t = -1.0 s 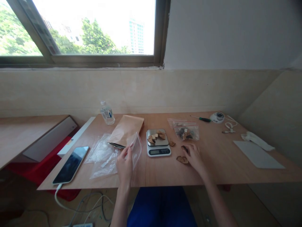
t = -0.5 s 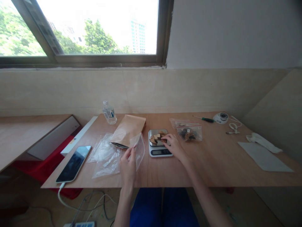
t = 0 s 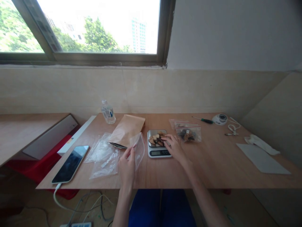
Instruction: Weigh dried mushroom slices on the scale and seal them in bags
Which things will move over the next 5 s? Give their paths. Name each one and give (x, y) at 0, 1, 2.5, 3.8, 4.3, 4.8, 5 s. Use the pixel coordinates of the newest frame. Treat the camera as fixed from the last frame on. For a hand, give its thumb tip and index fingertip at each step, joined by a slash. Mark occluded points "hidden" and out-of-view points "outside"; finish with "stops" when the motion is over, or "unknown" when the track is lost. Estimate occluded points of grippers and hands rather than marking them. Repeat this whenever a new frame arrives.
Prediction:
left hand: (133, 149)/(136, 145) (136, 149)/(139, 146) (134, 150)/(136, 147) (136, 149)/(137, 145) (138, 149)/(138, 144) (136, 151)/(135, 144) (131, 147)/(129, 141)
right hand: (167, 141)/(162, 139) (181, 156)/(180, 152) (174, 140)/(173, 137) (178, 150)/(177, 145) (176, 144)/(174, 140) (151, 152)/(150, 146) (157, 150)/(154, 146)

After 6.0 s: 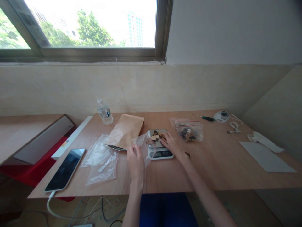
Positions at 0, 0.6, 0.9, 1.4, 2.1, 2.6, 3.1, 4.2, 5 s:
clear zip bag: (144, 149) (149, 152) (145, 152) (142, 154) (141, 153) (146, 155) (144, 152) (158, 161) (161, 160)
handful of dried mushroom slices: (157, 137) (158, 135) (146, 146) (141, 157) (141, 157) hidden hidden hidden hidden
small bunch of dried mushroom slices: hidden (161, 142) (161, 142) (161, 142) (157, 138) (149, 142) (142, 151) hidden hidden
left hand: (137, 146)/(140, 148) (140, 146)/(143, 151) (137, 148)/(140, 151) (132, 149)/(135, 151) (131, 149)/(134, 151) (137, 150)/(141, 151) (134, 150)/(135, 152) (145, 149)/(149, 149) (147, 151)/(148, 149)
right hand: (162, 139)/(161, 136) (162, 134)/(159, 132) (148, 145)/(146, 141) (152, 137)/(148, 133) (154, 138)/(154, 136) (143, 145)/(146, 145) (147, 144)/(140, 139) (171, 151)/(168, 151) (177, 150)/(175, 149)

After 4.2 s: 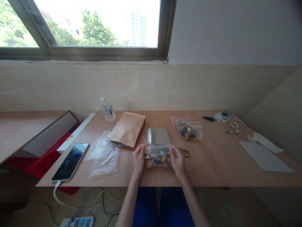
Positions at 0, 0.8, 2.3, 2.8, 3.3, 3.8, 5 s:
left hand: (146, 146)/(149, 146) (147, 147)/(149, 146) (149, 149)/(150, 149) (151, 150)/(151, 149) (151, 150)/(151, 150) (152, 151)/(152, 150) (155, 152)/(155, 151)
right hand: (171, 149)/(168, 148) (177, 148)/(174, 146) (174, 148)/(173, 148) (173, 148)/(171, 148) (171, 149)/(170, 149) (170, 150)/(169, 149) (165, 151)/(164, 151)

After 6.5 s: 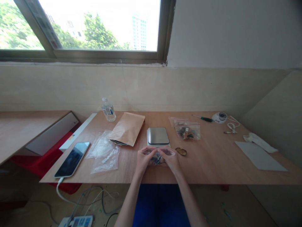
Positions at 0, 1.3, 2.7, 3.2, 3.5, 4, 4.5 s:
clear zip bag: (157, 157) hidden (190, 135) stops
brown kraft paper pouch: (128, 129) (128, 128) (133, 126) (135, 129) (134, 130) stops
pair of dried mushroom slices: (182, 151) (182, 151) (161, 134) stops
left hand: (156, 150)/(156, 150) (131, 139)/(133, 132) (129, 125)/(130, 124) (133, 131)/(133, 130) (132, 132)/(133, 130) (128, 132)/(129, 130) (129, 133)/(130, 132)

